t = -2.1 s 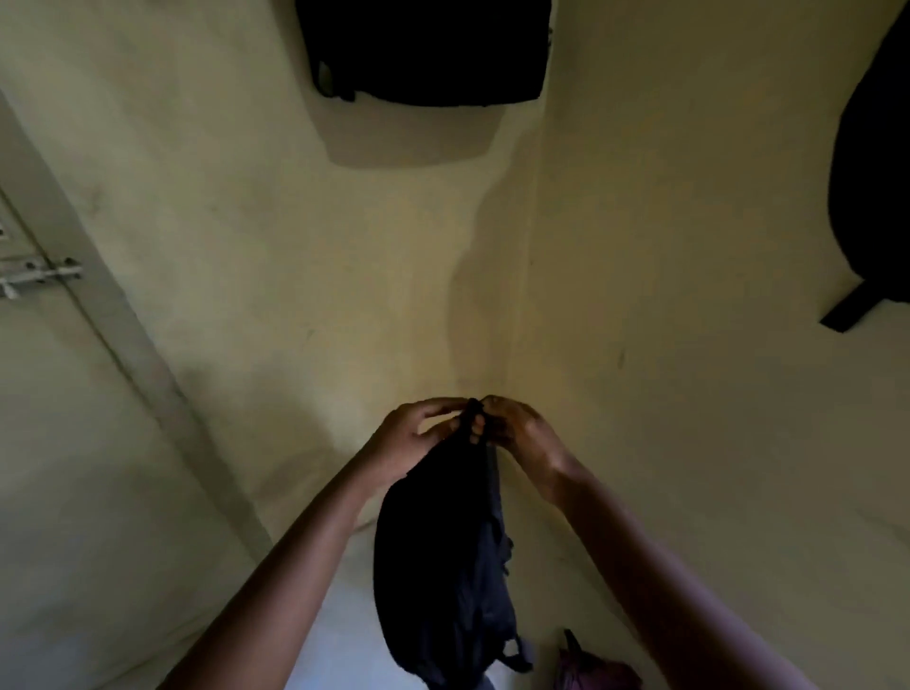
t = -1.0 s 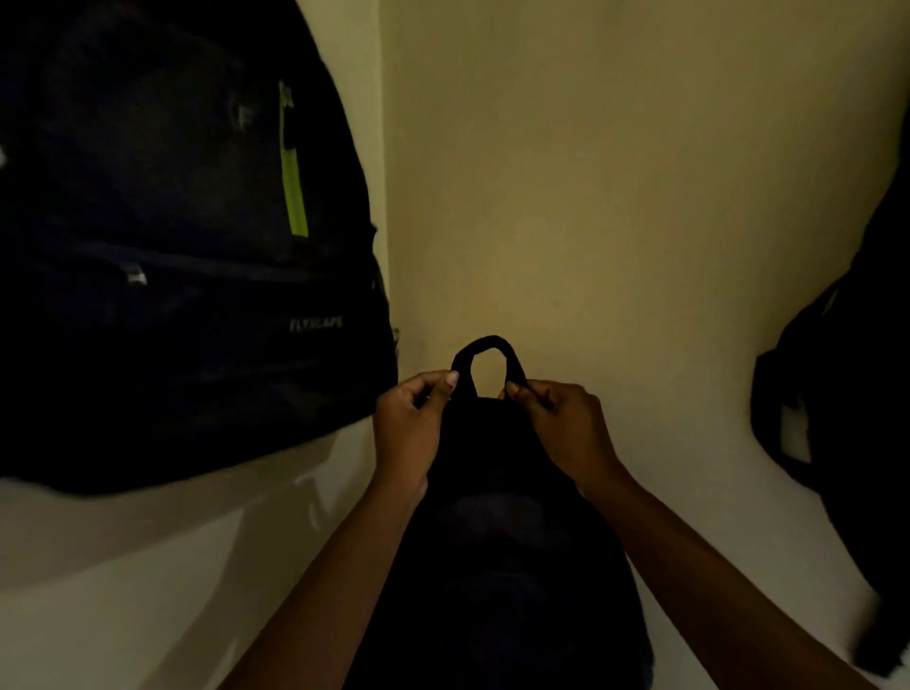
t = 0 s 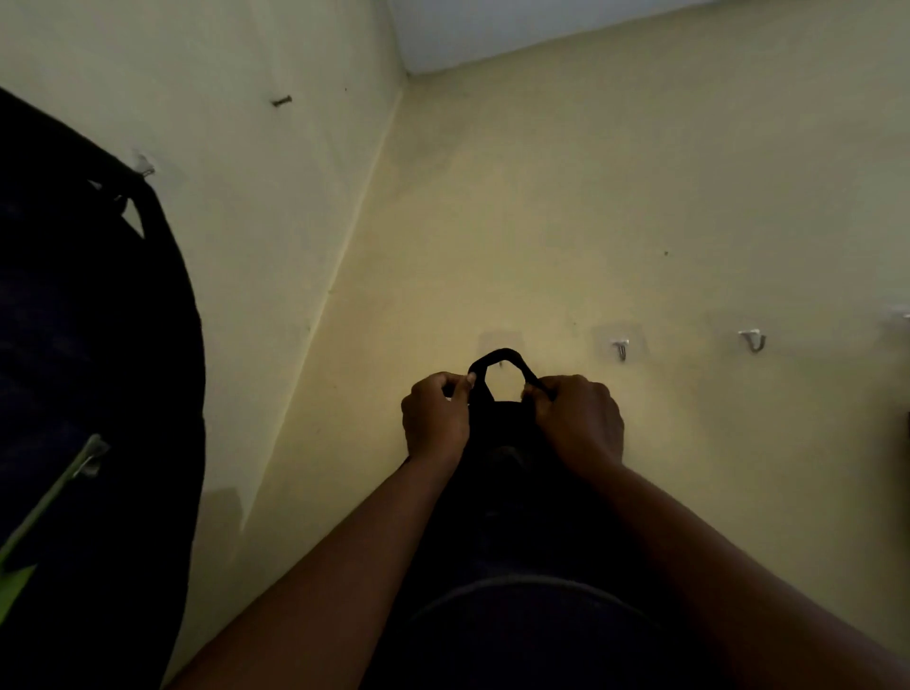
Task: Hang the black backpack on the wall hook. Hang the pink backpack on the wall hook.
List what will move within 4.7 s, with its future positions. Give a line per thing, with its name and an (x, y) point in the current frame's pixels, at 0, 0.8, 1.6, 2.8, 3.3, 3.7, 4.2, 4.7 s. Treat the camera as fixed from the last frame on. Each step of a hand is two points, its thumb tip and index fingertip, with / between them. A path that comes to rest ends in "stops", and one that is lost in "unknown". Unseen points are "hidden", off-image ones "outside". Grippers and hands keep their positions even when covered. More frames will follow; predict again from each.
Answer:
black RBK backpack: (519, 576) (502, 548) (541, 681) outside stops
left hand: (466, 366)/(466, 382) (479, 383)/(464, 403) (516, 381)/(493, 387) unknown
right hand: (536, 382)/(526, 391) (515, 374)/(533, 387) (638, 392)/(612, 413) unknown

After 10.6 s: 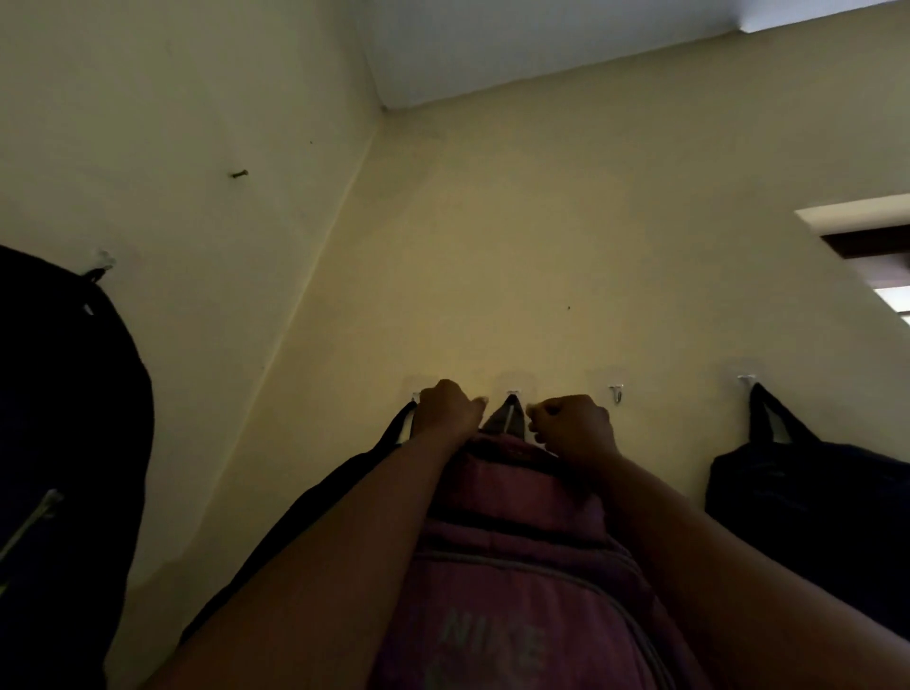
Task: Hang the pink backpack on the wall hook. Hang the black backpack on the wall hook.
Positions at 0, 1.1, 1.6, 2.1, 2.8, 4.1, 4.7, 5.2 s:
pink Nike backpack: (512, 583) outside stops

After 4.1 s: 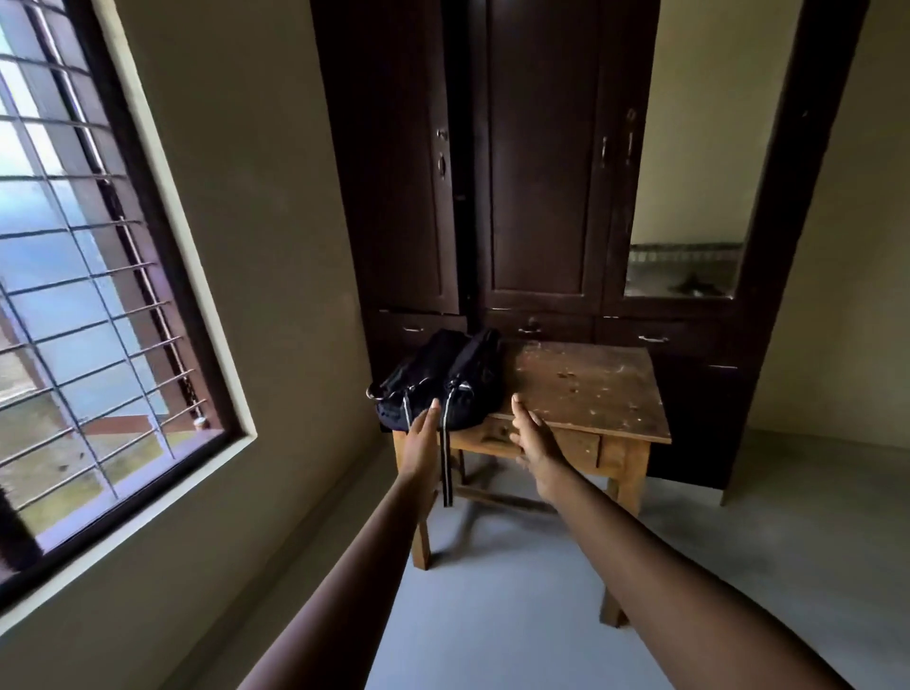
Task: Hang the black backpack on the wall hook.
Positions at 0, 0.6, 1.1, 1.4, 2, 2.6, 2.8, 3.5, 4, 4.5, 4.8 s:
black backpack with white Friends lettering: (441, 380) (441, 380) (441, 380) (446, 381) (409, 445) (385, 635) outside outside outside hidden hidden
left hand: (438, 404)/(444, 408) (468, 335)/(470, 341) (466, 335)/(459, 343) (445, 337)/(442, 346) (369, 391)/(398, 403) (367, 608)/(385, 595) outside outside unknown
right hand: (513, 395)/(510, 404) (508, 333)/(511, 341) (486, 350)/(498, 364) (471, 349)/(474, 354) (395, 407)/(389, 412) (404, 547)/(410, 553) (379, 576)/(377, 586) outside unknown

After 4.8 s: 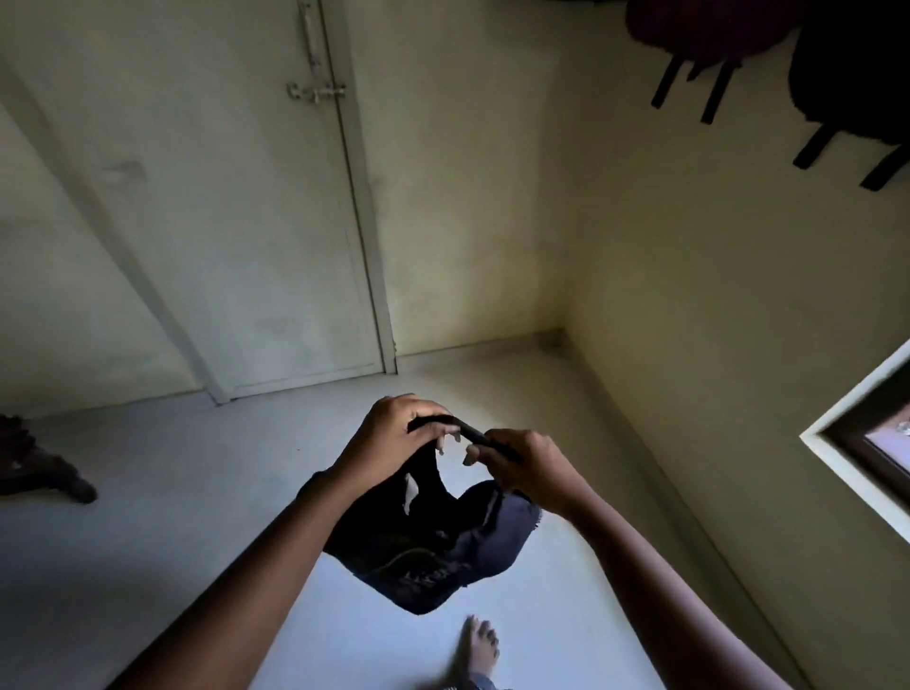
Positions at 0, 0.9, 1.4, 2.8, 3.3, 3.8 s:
black backpack with white Friends lettering: (427, 541) (510, 216) (664, 79) outside outside outside
left hand: (452, 426)/(454, 436) (527, 113)/(528, 119) outside outside unknown
right hand: (468, 451)/(470, 465) (567, 106)/(568, 125) outside outside outside outside

